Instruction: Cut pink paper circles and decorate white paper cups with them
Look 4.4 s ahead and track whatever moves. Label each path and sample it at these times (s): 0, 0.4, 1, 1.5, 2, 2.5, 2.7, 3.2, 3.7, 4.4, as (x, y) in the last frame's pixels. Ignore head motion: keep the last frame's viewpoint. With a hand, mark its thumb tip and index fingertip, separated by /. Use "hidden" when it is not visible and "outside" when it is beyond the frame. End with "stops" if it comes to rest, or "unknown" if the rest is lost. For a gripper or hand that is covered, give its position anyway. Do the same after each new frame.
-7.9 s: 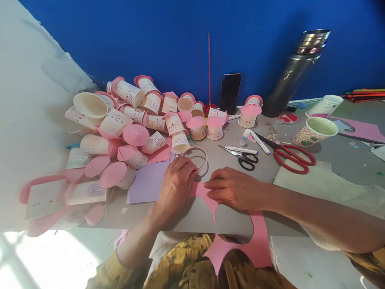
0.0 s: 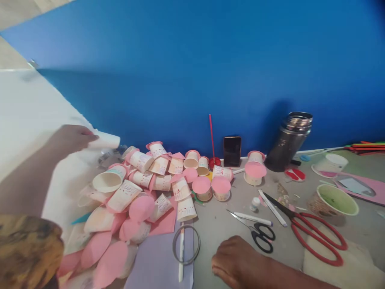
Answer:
white paper cup: (105, 141) (144, 164) (234, 215) (220, 221) (220, 221) (220, 216) (216, 216) (217, 215) (219, 216) (221, 217)
white marker with purple end: (273, 207) (273, 207) (273, 207) (273, 207) (273, 207) (273, 207) (275, 217) (277, 214) (266, 208) (229, 278)
small white-capped glue bottle: (255, 205) (255, 205) (255, 205) (255, 205) (283, 180) (276, 182) stops
right hand: (217, 271)/(224, 274) (219, 242)/(220, 240) (236, 221)/(234, 199) (266, 200)/(259, 187) (273, 179)/(276, 179) (277, 193)/(281, 197) (271, 201)/(278, 206) (276, 206)/(277, 202) (277, 206)/(271, 197) (253, 231)/(248, 229)

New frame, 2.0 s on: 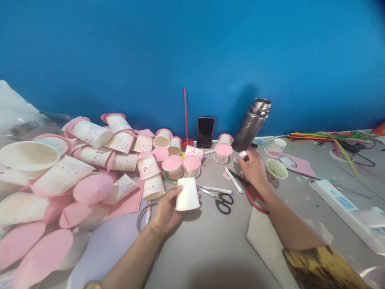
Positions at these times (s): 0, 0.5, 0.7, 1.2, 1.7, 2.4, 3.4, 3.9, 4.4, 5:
white marker with purple end: (233, 180) (233, 180) (234, 178) (235, 178) (228, 173) (195, 198) (193, 204) (192, 206) (189, 210) (190, 212)
left hand: (185, 187)/(191, 183) (182, 182)/(192, 181) (179, 180)/(189, 178) (180, 180)/(191, 179) (180, 181)/(192, 181) (181, 180)/(196, 183) (183, 182)/(196, 183) stops
right hand: (236, 158)/(238, 158) (237, 169)/(240, 172) (232, 176)/(237, 179) (236, 180)/(236, 177) (236, 180)/(233, 173) (215, 196)/(211, 196) (211, 199)/(211, 198) (211, 201)/(210, 200) (211, 205)/(211, 205) (210, 205)/(210, 205)

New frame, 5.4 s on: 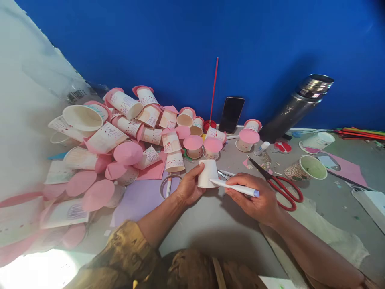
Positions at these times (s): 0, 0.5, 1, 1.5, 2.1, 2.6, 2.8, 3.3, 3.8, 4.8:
white marker with purple end: (235, 187) (235, 191) (241, 187) (235, 192) (242, 189) (241, 190) (242, 194) (241, 193) (242, 188) (238, 191)
left hand: (204, 163)/(212, 165) (204, 163)/(211, 165) (203, 164)/(212, 162) (205, 164)/(214, 163) (203, 163)/(213, 162) (204, 164)/(215, 164) (204, 163)/(215, 164) (204, 163)/(214, 165) (205, 165)/(211, 166) (209, 169)/(212, 166)
right hand: (228, 187)/(226, 186) (227, 191)/(226, 190) (232, 184)/(231, 184) (226, 192)/(225, 190) (233, 187)/(232, 187) (231, 189)/(232, 190) (234, 190)/(234, 193) (233, 190)/(232, 193) (234, 186)/(232, 187) (229, 189)/(228, 190)

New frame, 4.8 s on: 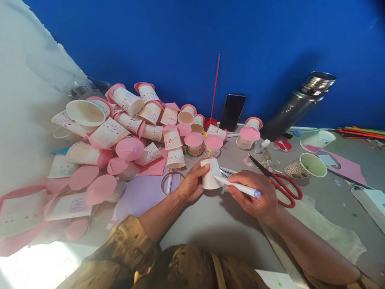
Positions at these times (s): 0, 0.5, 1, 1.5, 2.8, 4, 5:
white marker with purple end: (238, 186) (237, 187) (239, 187) (251, 180) (248, 180) (241, 187) (245, 182)
right hand: (229, 184)/(228, 185) (229, 186)/(227, 186) (229, 186)/(228, 187) (242, 177)/(240, 181) (239, 176)/(238, 181) (233, 184)/(232, 188) (236, 180)/(234, 183)

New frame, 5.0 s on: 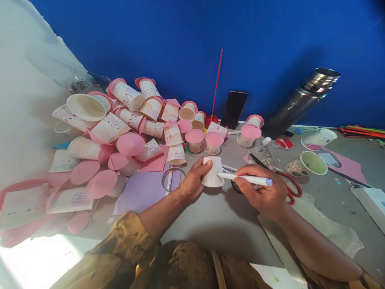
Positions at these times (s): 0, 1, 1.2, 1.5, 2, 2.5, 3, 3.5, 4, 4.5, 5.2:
white marker with purple end: (245, 178) (242, 183) (242, 183) (244, 182) (245, 185) (245, 181) (244, 184) (240, 186) (241, 185) (259, 170) (262, 163)
left hand: (213, 161)/(216, 162) (212, 161)/(215, 163) (212, 161)/(216, 163) (211, 160)/(214, 164) (209, 159)/(215, 163) (210, 159)/(215, 162) (212, 161)/(215, 164) (213, 162)/(216, 164) (214, 163)/(216, 165) (208, 158)/(218, 163) (201, 155)/(213, 158)
right hand: (236, 176)/(234, 179) (234, 181)/(232, 186) (234, 181)/(233, 186) (236, 180)/(236, 185) (237, 181)/(236, 186) (237, 179)/(237, 184) (236, 182)/(234, 187) (233, 185)/(231, 190) (233, 185)/(231, 189) (250, 168)/(247, 168) (254, 157)/(254, 161)

